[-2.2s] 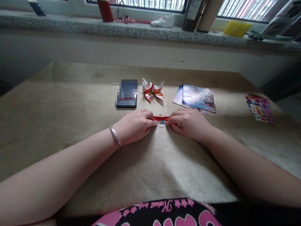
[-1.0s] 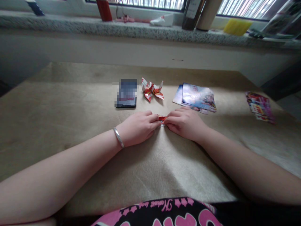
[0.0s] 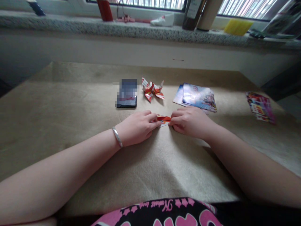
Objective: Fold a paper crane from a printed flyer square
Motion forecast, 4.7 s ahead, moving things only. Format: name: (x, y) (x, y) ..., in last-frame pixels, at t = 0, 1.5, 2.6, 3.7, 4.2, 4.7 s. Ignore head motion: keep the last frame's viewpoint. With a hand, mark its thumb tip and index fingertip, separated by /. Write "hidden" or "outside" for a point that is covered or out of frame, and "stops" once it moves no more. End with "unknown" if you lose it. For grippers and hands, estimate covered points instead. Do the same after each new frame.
left hand: (153, 128)/(161, 125) (147, 124)/(148, 127) (154, 125)/(157, 116) (156, 122)/(159, 116) (156, 119)/(155, 120) (156, 119)/(157, 120)
right hand: (174, 124)/(172, 126) (175, 126)/(172, 128) (165, 126)/(164, 117) (164, 122)/(160, 118) (162, 121)/(162, 118) (168, 121)/(167, 122)

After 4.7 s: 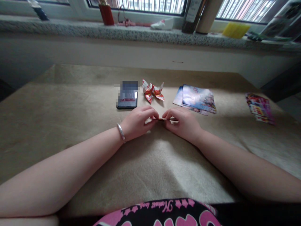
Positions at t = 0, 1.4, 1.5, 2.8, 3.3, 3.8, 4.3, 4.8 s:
left hand: (156, 120)/(157, 121) (155, 126)/(152, 127) (155, 126)/(153, 126) (156, 126)/(151, 126) (154, 126)/(157, 124) (154, 125)/(156, 125) (156, 125)/(157, 125) (153, 127)/(156, 124)
right hand: (168, 121)/(166, 122) (168, 125)/(172, 128) (169, 125)/(173, 128) (161, 127)/(162, 128) (162, 123)/(163, 125) stops

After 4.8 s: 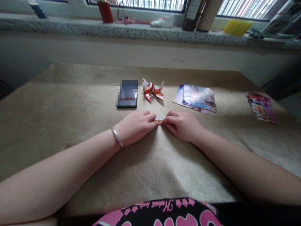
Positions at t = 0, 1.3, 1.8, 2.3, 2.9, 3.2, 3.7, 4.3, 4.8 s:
left hand: (154, 126)/(157, 124) (151, 127)/(154, 125) (148, 127)/(152, 127) (150, 128)/(153, 128) (150, 128)/(152, 127) (154, 129)/(160, 125) (153, 127)/(161, 125) stops
right hand: (164, 124)/(162, 125) (171, 126)/(167, 129) (174, 126)/(169, 129) (175, 127)/(170, 129) (175, 127)/(170, 130) (175, 126)/(169, 129) (173, 121)/(169, 121) (172, 122)/(168, 122) (170, 122)/(165, 122)

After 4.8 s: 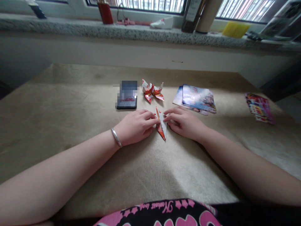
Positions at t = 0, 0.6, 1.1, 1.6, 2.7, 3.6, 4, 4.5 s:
left hand: (155, 128)/(161, 124) (157, 134)/(160, 124) (153, 133)/(160, 123) (154, 124)/(158, 122) (157, 125)/(153, 124) (157, 125)/(156, 125) (155, 125)/(158, 123) (154, 125)/(160, 123)
right hand: (170, 123)/(164, 123) (166, 126)/(163, 125) (168, 126)/(164, 124) (166, 126)/(163, 124) (161, 127)/(161, 128) (165, 124)/(164, 127) (165, 123)/(164, 124) (166, 121)/(165, 122)

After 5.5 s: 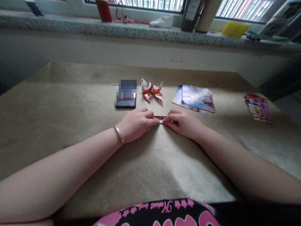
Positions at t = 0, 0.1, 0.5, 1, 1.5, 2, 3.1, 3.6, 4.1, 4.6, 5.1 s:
left hand: (156, 123)/(160, 123) (155, 123)/(159, 123) (157, 125)/(159, 123) (156, 126)/(160, 124) (156, 127)/(156, 125) (155, 127)/(156, 126) (155, 125)/(159, 122) (158, 125)/(160, 124) (158, 124)/(157, 125) (155, 120)/(154, 122) (156, 119)/(155, 120)
right hand: (166, 123)/(164, 124) (166, 123)/(164, 125) (166, 123)/(164, 124) (166, 123)/(163, 124) (167, 124)/(161, 124) (172, 123)/(168, 126) (171, 123)/(167, 123) (165, 123)/(166, 122) (164, 124)/(162, 124) (163, 123)/(160, 125) (162, 120)/(161, 122)

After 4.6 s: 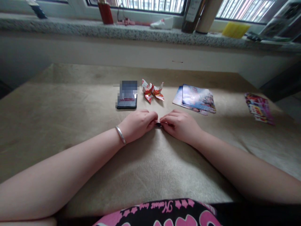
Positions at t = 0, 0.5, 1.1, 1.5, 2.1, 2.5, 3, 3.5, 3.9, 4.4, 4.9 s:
right hand: (163, 124)/(160, 125) (162, 120)/(161, 122) (161, 120)/(161, 120) (161, 124)/(163, 121) (161, 125)/(163, 124) (162, 124)/(164, 126) (164, 124)/(168, 127) (171, 123)/(171, 124) (163, 123)/(166, 126) (165, 124)/(162, 119) (165, 122)/(164, 121)

